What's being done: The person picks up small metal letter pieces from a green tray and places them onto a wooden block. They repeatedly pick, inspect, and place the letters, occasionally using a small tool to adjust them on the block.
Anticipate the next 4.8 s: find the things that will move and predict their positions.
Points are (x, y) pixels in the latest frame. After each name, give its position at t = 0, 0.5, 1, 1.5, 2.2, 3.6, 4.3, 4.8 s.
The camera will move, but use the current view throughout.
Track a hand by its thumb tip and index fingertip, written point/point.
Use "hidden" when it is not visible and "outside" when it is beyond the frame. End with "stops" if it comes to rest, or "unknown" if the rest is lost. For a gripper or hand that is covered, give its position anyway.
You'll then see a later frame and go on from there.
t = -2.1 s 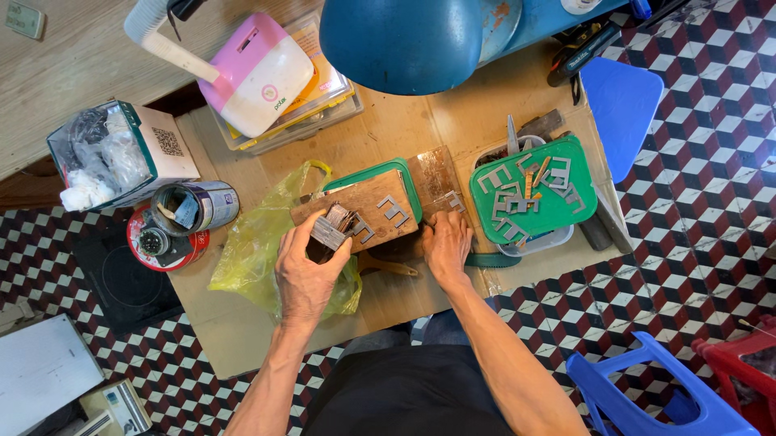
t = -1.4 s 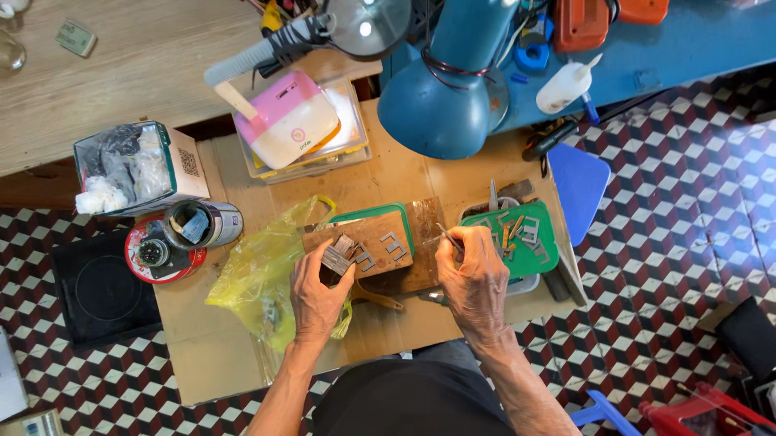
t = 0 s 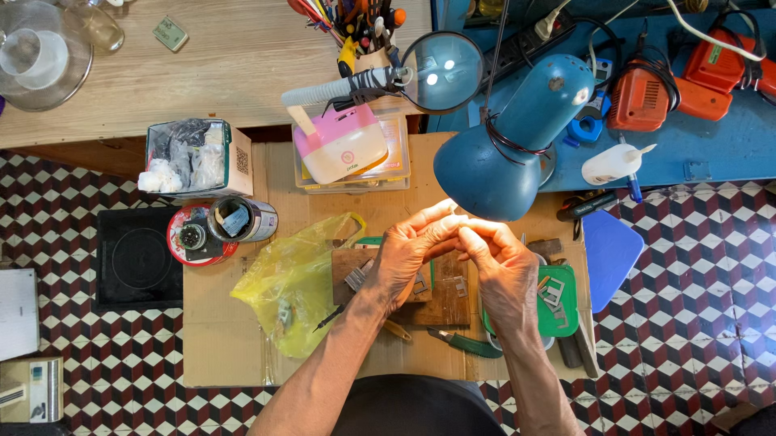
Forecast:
small transformer with laminated core: (360, 276) (360, 276) (360, 276) (360, 276) (360, 276) (359, 282) (361, 302) (359, 310)
thin E-shaped metal plate: (466, 234) (466, 231) (467, 228) (469, 226) (467, 217) (396, 292) (383, 305) (376, 313)
left hand: (447, 223)/(456, 205) (456, 220)/(469, 208) (455, 216)/(467, 209) (457, 213)/(469, 211) (452, 220)/(464, 209) (374, 291)/(357, 261) (380, 316)/(375, 285) (378, 323)/(377, 291)
right hand: (465, 233)/(460, 222) (475, 233)/(470, 224) (480, 234)/(471, 223) (481, 235)/(475, 223) (469, 234)/(468, 218) (399, 299)/(400, 291) (393, 314)/(392, 305) (388, 325)/(384, 314)

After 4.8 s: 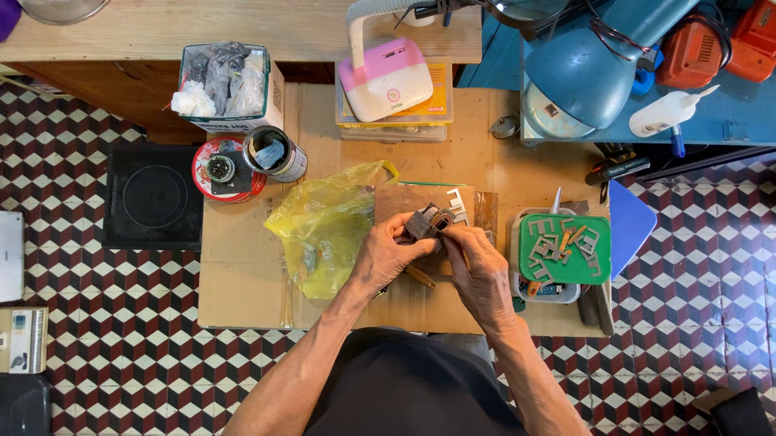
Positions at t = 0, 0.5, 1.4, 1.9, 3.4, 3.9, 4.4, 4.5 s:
small transformer with laminated core: (426, 223) (447, 225) (451, 212) (428, 209) (432, 202) (443, 199) (471, 190) (472, 189)
thin E-shaped metal plate: (439, 230) (465, 232) (461, 222) hidden (443, 214) (456, 212) (483, 206) (484, 206)
left hand: (433, 245)/(429, 218) (461, 246)/(443, 210) (456, 236)/(448, 195) (435, 231)/(416, 198) (432, 221)/(426, 211) (448, 223)/(437, 201) (482, 215)/(467, 184) (483, 216)/(468, 184)
right hand: (449, 243)/(448, 230) (469, 248)/(472, 230) (468, 248)/(462, 222) (446, 252)/(433, 218) (451, 220)/(454, 208) (467, 223)/(470, 210) (496, 220)/(501, 208) (495, 222)/(499, 209)

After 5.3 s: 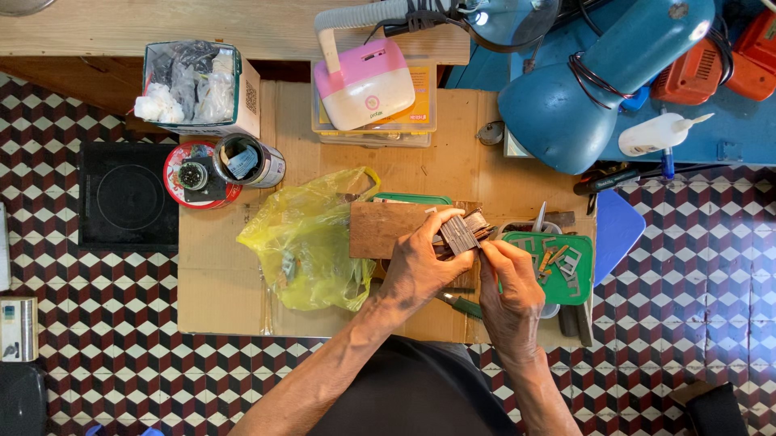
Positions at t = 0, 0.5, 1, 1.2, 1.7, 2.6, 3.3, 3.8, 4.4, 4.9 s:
small transformer with laminated core: (462, 233) (460, 230) (463, 234) (454, 233) (410, 218) (399, 233) stops
thin E-shaped metal plate: (442, 239) (442, 239) (442, 239) (442, 239) (442, 239) (442, 239) (440, 236) (424, 227) (413, 224) (409, 227)
left hand: (471, 251)/(459, 213) (471, 247)/(453, 209) (474, 252)/(457, 212) (453, 244)/(451, 214) (408, 221)/(407, 203) (399, 251)/(399, 216) stops
right hand: (484, 258)/(487, 242) (477, 267)/(486, 242) (483, 270)/(486, 244) (508, 261)/(506, 239) (490, 238)/(486, 228) (442, 246)/(457, 240) (445, 246)/(454, 245) (434, 237)/(434, 238) (424, 233)/(422, 235) (420, 233)/(419, 235)

